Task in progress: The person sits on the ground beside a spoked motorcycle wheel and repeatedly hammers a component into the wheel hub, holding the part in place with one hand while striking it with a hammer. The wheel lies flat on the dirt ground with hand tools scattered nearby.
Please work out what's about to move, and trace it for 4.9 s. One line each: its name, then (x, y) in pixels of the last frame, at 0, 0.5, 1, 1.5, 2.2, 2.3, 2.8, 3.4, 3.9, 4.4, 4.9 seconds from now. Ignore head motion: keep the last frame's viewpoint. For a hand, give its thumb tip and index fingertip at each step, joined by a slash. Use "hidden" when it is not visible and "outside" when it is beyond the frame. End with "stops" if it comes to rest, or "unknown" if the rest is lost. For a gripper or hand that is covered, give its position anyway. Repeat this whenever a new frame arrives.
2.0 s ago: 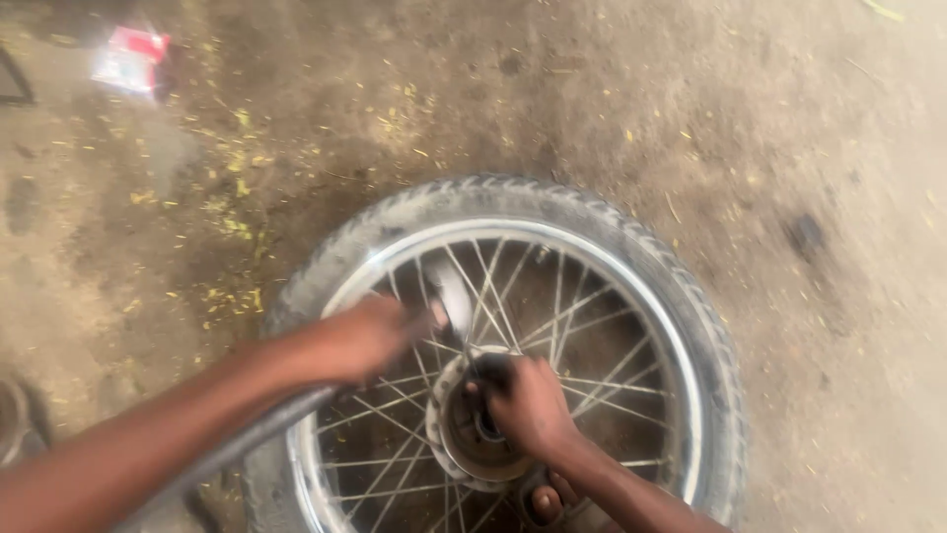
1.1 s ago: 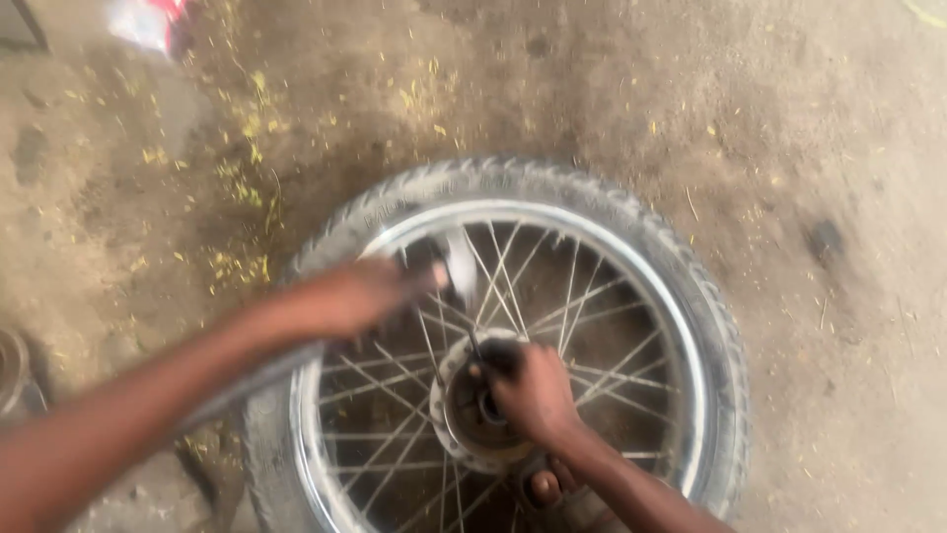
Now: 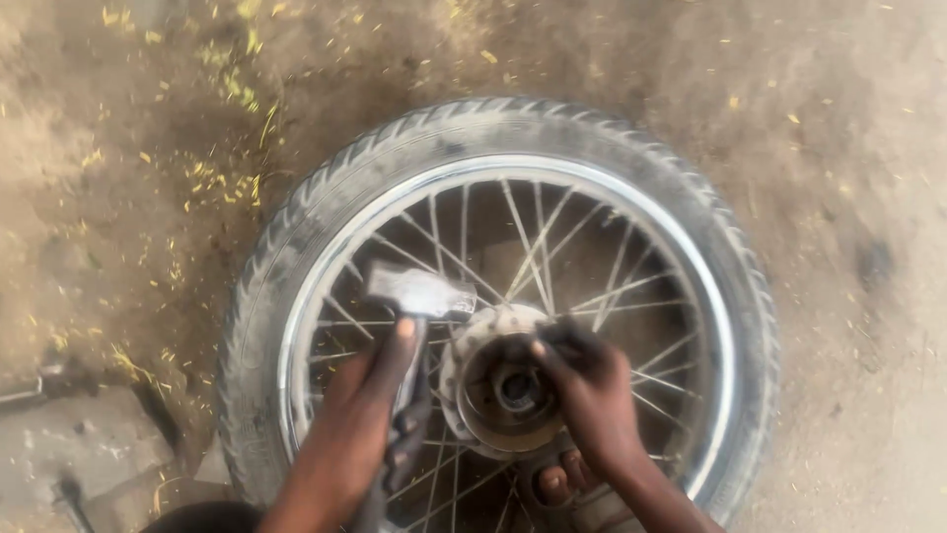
metal-handled hammer: (419, 295) (362, 286) (444, 264) (549, 235) (541, 214) (530, 272) (516, 270) (275, 220) (218, 358) (238, 509) outside
thin metal punch: (542, 343) (532, 351) (522, 347) (522, 346) (524, 334) (518, 341) (510, 345) (699, 330) (778, 467) (782, 372) (701, 341)
spoked motorcycle wheel: (506, 381) (506, 381) (506, 381) (506, 381) (506, 381) (506, 381) (506, 381) (506, 381) (518, 363) (504, 376) (491, 386)
left hand: (411, 336)/(419, 397) (343, 316)/(374, 373) (425, 296)/(425, 359) (542, 247)/(478, 301) (520, 249)/(456, 300) (523, 249)/(448, 296) (512, 244)/(455, 288) (307, 297)/(281, 252) (262, 394)/(216, 356) (267, 515)/(237, 471) outside
right hand: (537, 350)/(530, 345) (540, 353)/(530, 347) (520, 357)/(515, 344) (518, 359)/(514, 348) (520, 352)/(517, 342) (518, 355)/(514, 341) (505, 354)/(502, 343) (681, 350)/(674, 341) (715, 463)/(749, 453) (738, 387)/(757, 369) (710, 357)/(696, 326)

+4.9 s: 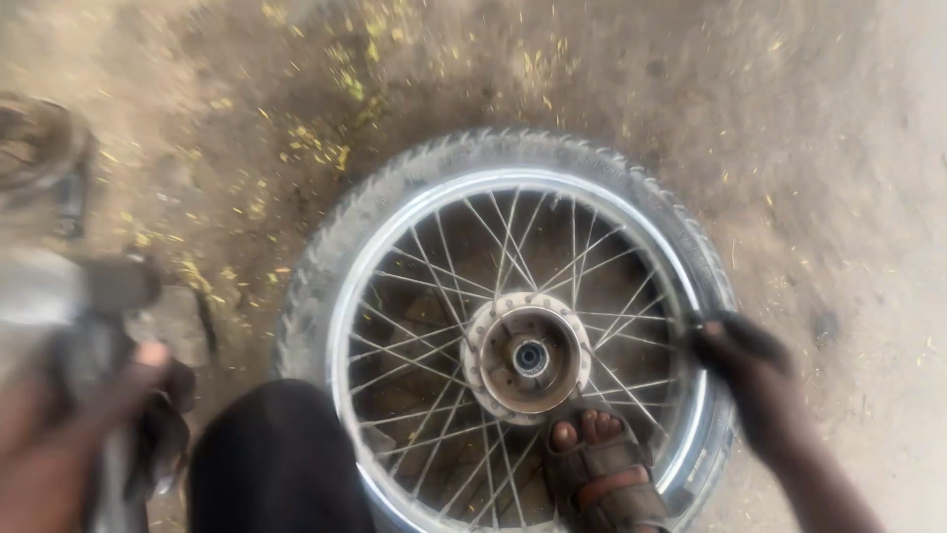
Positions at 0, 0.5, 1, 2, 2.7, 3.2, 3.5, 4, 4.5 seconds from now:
metal-handled hammer: (77, 296) (403, 272) (397, 259) (407, 261) (478, 216) (550, 240) (547, 239) (560, 205) (545, 233)
thin metal punch: (701, 326) (584, 324) (570, 328) (566, 324) (558, 313) (552, 314) (547, 314) (551, 319) (557, 314)
left hand: (183, 370)/(166, 378) (439, 297)/(438, 313) (433, 284)/(433, 302) (437, 288)/(437, 304) (486, 239)/(480, 267) (543, 249)/(510, 287) (540, 245)/(516, 268) (556, 214)/(533, 243) (542, 235)/(508, 271)
right hand: (709, 335)/(697, 318) (590, 325)/(585, 314) (572, 336)/(573, 321) (567, 333)/(570, 313) (559, 324)/(551, 311) (555, 327)/(548, 312) (557, 330)/(545, 316) (563, 333)/(545, 314) (562, 327)/(555, 310)

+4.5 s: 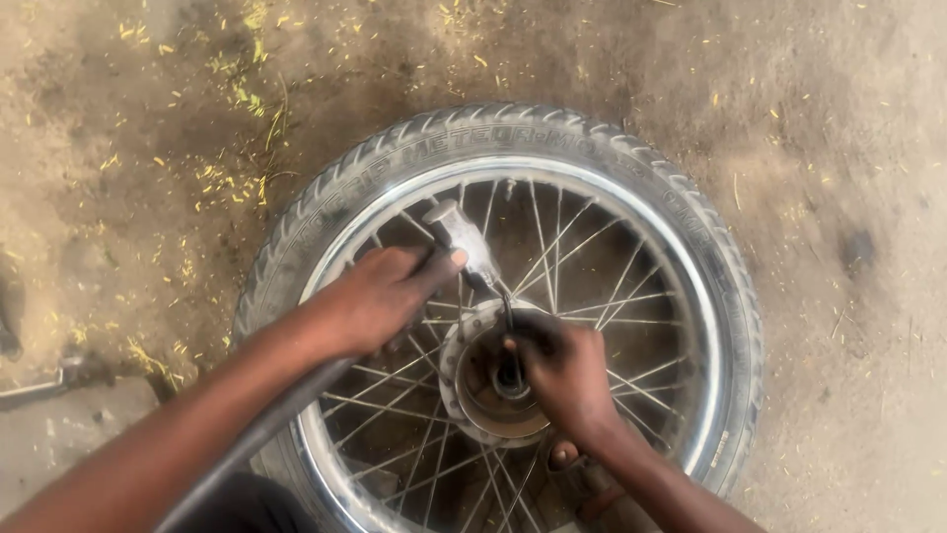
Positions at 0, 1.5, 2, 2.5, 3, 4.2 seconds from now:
metal-handled hammer: (465, 247) (461, 191) (452, 218) (474, 239) (473, 236) (393, 242)
left hand: (456, 256)/(429, 302) (462, 214)/(456, 253) (450, 233)/(418, 281) (457, 253)/(433, 277) (462, 255)/(430, 286) (383, 260)/(395, 322)

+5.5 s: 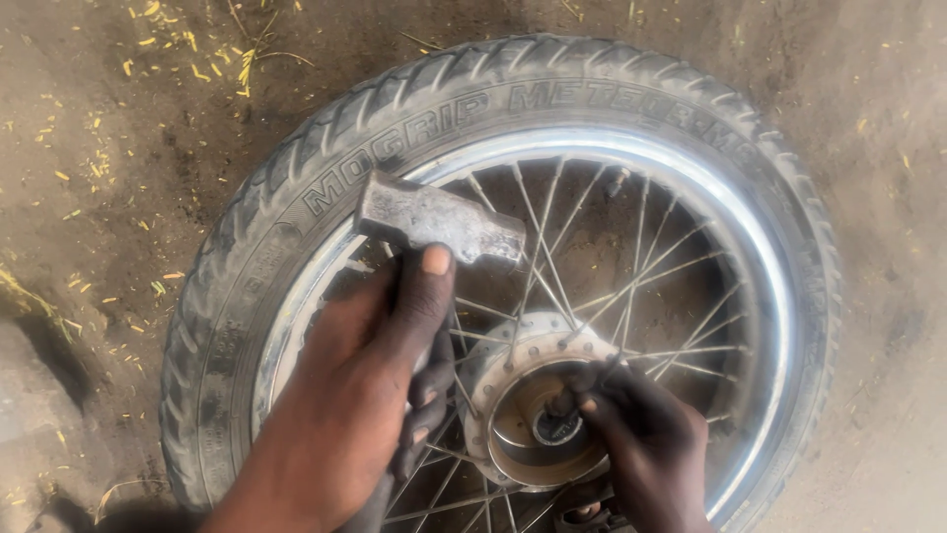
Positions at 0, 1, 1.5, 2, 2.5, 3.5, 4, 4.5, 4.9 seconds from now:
metal-handled hammer: (440, 222) (620, 275) (647, 237) (644, 232) (616, 272) (549, 247) (441, 191) (554, 242) (636, 305)
thin metal punch: (587, 388) (580, 382) (581, 377) (573, 376) (557, 371) (567, 378) (590, 374) (571, 380) (570, 381)
left hand: (434, 259)/(440, 350) (608, 315)/(580, 308) (654, 282)/(561, 311) (631, 289)/(547, 324) (611, 281)/(554, 302) (563, 295)/(498, 346) (436, 233)/(450, 295) (548, 278)/(514, 328) (627, 302)/(535, 337)
right hand: (590, 404)/(587, 375) (584, 400)/(572, 370) (579, 394)/(564, 371) (574, 392)/(560, 369) (564, 389)/(552, 369) (580, 388)/(575, 358) (582, 389)/(582, 364) (571, 391)/(572, 362) (569, 392)/(566, 367)

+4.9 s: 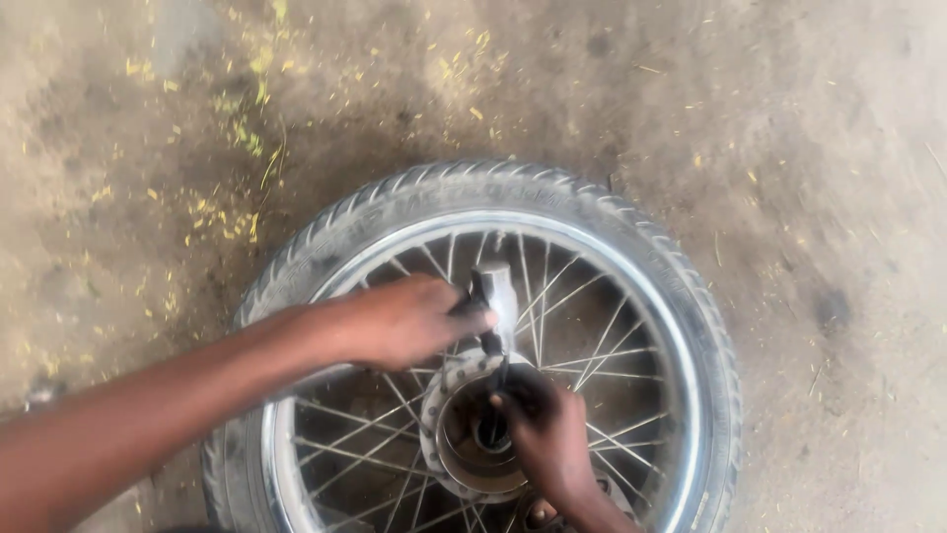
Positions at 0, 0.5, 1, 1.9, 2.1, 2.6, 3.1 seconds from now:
metal-handled hammer: (496, 308) (505, 303) (509, 314) (483, 267) (529, 273) (559, 288) (555, 301)
left hand: (482, 306)/(432, 344) (512, 296)/(493, 318) (526, 300)/(484, 341) (478, 287)/(449, 337) (530, 280)/(484, 309) (566, 293)/(502, 304) (554, 315)/(497, 326)

